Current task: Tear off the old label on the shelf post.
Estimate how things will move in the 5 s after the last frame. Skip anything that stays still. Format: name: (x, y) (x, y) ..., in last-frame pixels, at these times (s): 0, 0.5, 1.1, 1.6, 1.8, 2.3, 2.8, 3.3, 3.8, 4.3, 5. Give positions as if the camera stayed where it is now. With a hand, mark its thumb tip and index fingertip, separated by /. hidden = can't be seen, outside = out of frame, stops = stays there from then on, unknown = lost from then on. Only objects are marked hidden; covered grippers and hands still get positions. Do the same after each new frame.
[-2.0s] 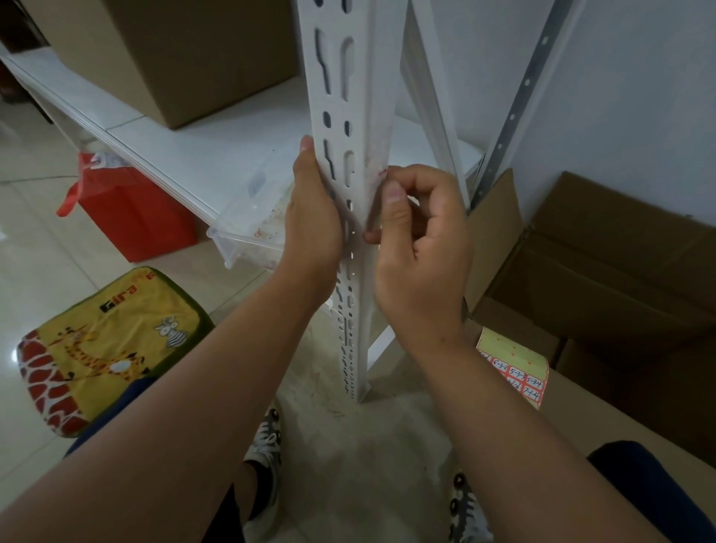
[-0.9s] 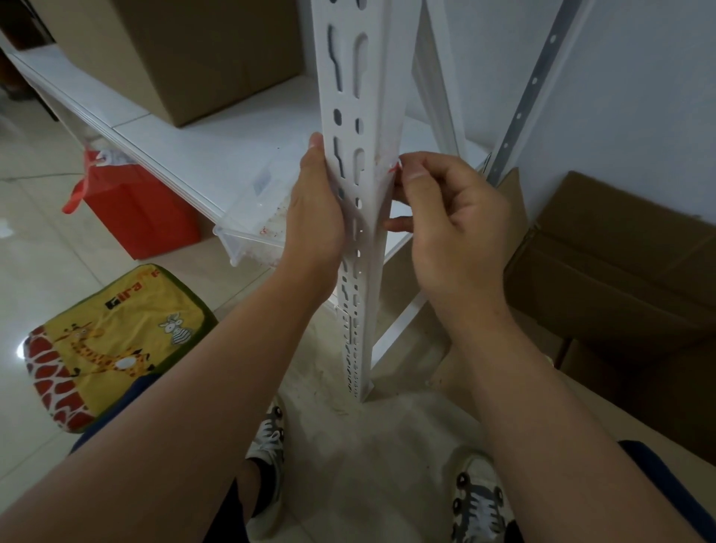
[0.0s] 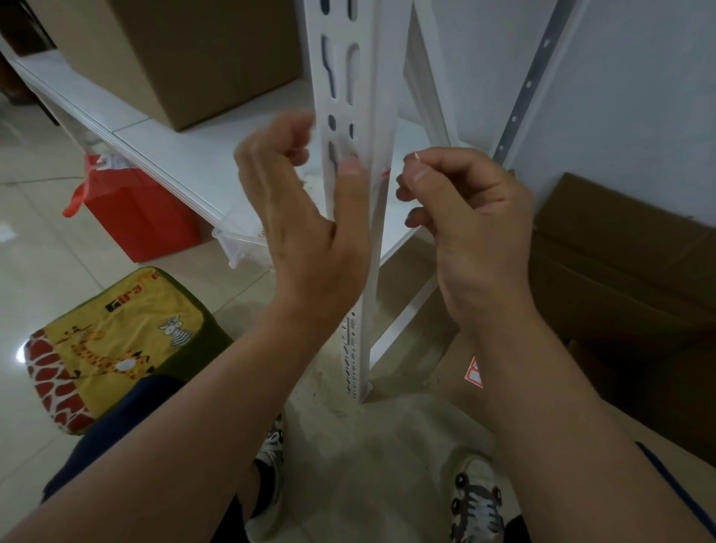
left hand: (344, 162)/(310, 130) (405, 190)/(397, 167) (281, 131)/(292, 191) (294, 189)/(304, 202) (304, 190)/(273, 131) (325, 152)/(357, 190) (329, 147)/(369, 199) (313, 133)/(364, 166) (358, 189)/(315, 152) stops
right hand: (412, 166)/(407, 159) (416, 182)/(388, 203) (407, 180)/(397, 191) (390, 174)/(382, 193) (392, 175)/(381, 195) (391, 173)/(378, 195) (385, 179)/(382, 199) (388, 182)/(379, 199) (388, 179)/(384, 192) (391, 169)/(390, 179) (391, 171)/(392, 182)

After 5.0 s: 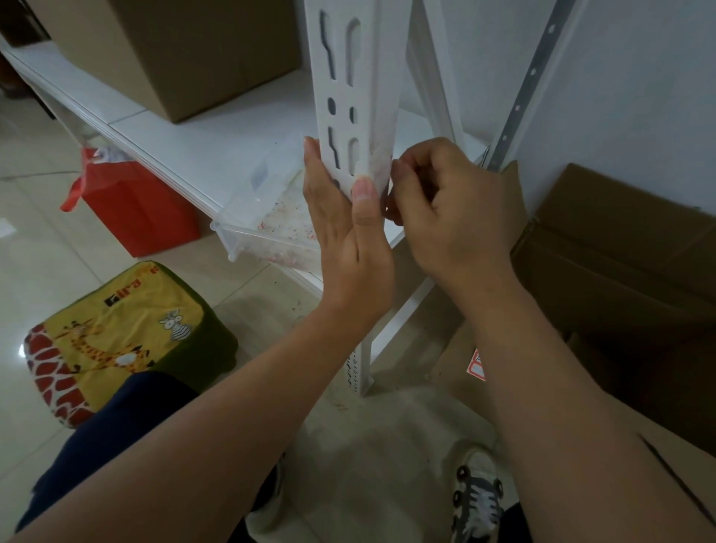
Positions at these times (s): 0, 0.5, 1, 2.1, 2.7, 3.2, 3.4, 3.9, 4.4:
right hand: (393, 158)/(394, 171) (392, 155)/(384, 150) (398, 152)/(393, 158) (397, 158)/(384, 151) (399, 150)/(393, 156) (406, 159)/(393, 153) (393, 158)/(386, 155) stops

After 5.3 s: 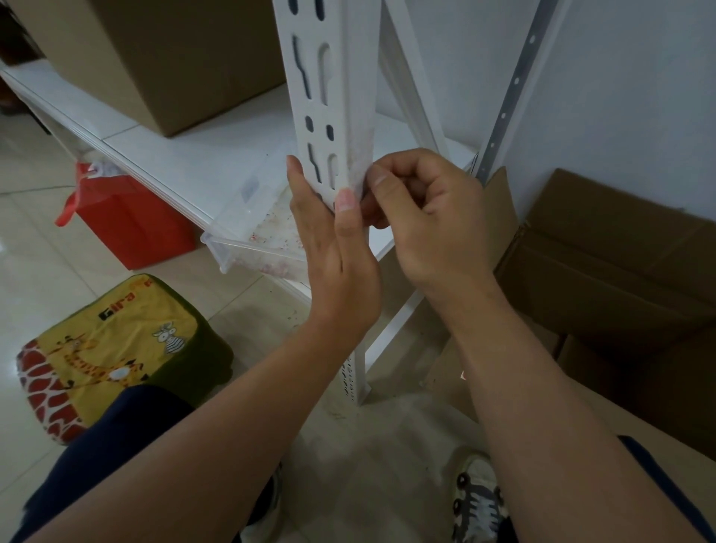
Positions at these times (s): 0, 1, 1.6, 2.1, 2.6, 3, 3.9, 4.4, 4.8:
left hand: (344, 190)/(290, 155) (346, 191)/(295, 155) (388, 192)/(399, 189) (302, 147)/(313, 214) (277, 164)/(288, 199) (299, 173)/(279, 151) (380, 164)/(271, 93) (369, 181)/(276, 101) (348, 183)/(269, 83)
right hand: (375, 170)/(366, 179) (382, 177)/(370, 186) (392, 210)/(377, 200) (384, 189)/(385, 222) (369, 181)/(360, 214) (369, 180)/(359, 216) (445, 189)/(422, 199) (400, 192)/(400, 153) (375, 203)/(377, 176)

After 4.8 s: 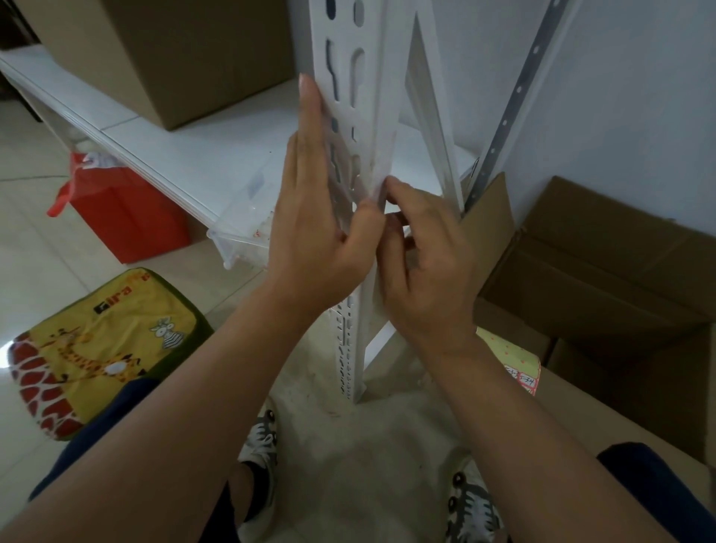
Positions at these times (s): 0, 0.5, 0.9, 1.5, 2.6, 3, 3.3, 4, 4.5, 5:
left hand: (366, 184)/(294, 82) (375, 184)/(297, 86) (373, 194)/(308, 111) (382, 174)/(307, 111) (384, 166)/(298, 94) (381, 170)/(299, 96) (380, 187)/(306, 109) (378, 180)/(309, 109) (375, 175)/(305, 102) (370, 177)/(302, 102)
right hand: (394, 204)/(393, 177) (395, 196)/(400, 166) (396, 181)/(395, 168) (425, 179)/(432, 194) (431, 205)/(426, 184) (431, 202)/(428, 183) (431, 204)/(427, 185) (426, 203)/(424, 182) stops

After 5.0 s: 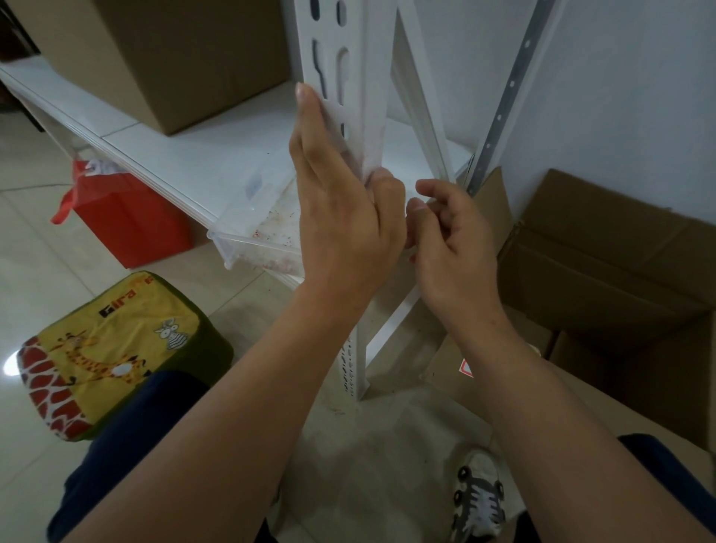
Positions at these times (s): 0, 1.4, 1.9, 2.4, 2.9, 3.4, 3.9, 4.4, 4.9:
left hand: (362, 172)/(294, 101) (369, 161)/(308, 117) (371, 159)/(302, 105) (368, 184)/(304, 110) (361, 181)/(302, 116) (365, 178)/(311, 113) (361, 182)/(300, 109) (358, 170)/(299, 113) (359, 179)/(294, 109)
right hand: (417, 199)/(414, 179) (405, 204)/(400, 186) (407, 208)/(403, 188) (412, 196)/(402, 182) (389, 168)/(368, 195) (383, 175)/(367, 196) (379, 176)/(365, 199) (383, 163)/(369, 196) (380, 177)/(367, 200)

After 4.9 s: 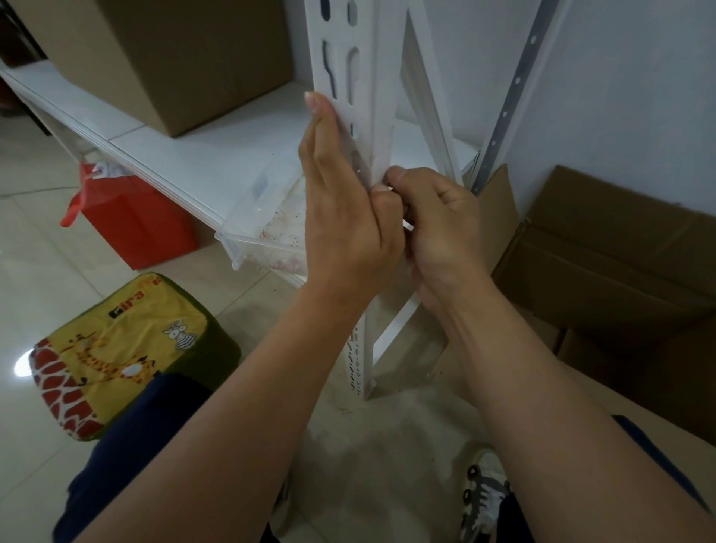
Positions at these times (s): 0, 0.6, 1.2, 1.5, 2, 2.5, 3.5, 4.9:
left hand: (367, 179)/(302, 110) (372, 181)/(309, 109) (371, 161)/(323, 121) (371, 165)/(316, 111) (369, 168)/(311, 116) (364, 184)/(306, 115) (364, 181)/(303, 111) (473, 252)/(457, 256)
right hand: (388, 176)/(375, 200) (388, 171)/(388, 204) (393, 164)/(381, 193) (392, 169)/(384, 200) (389, 170)/(383, 200) (388, 172)/(396, 200) (389, 174)/(389, 202) (470, 284)/(482, 267)

